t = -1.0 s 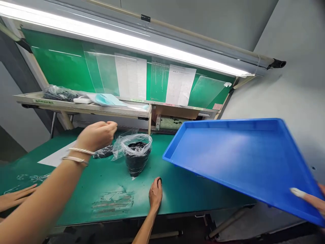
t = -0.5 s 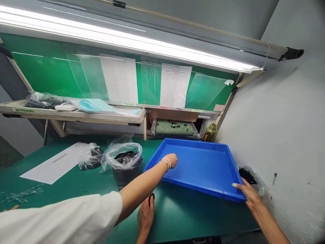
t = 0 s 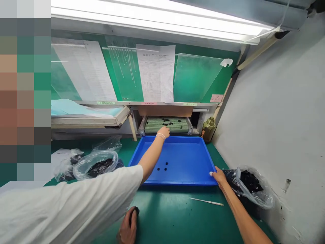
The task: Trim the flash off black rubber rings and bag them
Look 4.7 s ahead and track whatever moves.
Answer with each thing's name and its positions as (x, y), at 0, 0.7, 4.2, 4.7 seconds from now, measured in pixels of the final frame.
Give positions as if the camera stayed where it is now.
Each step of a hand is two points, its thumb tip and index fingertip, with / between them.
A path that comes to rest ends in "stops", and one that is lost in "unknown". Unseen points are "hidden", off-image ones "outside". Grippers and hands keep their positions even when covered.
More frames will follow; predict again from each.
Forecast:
blue plastic tray: (174, 161) (170, 157) (177, 153) (177, 153)
thin trimming knife: (207, 201) (207, 201) (199, 170) (205, 169)
large black rubber ring: (136, 211) (130, 218) (177, 197) (177, 197)
small black rubber ring: (166, 169) (166, 169) (166, 169) (164, 162)
right hand: (211, 173)/(210, 167) (205, 160)/(207, 155) (196, 165)/(193, 163) (201, 163)/(196, 161)

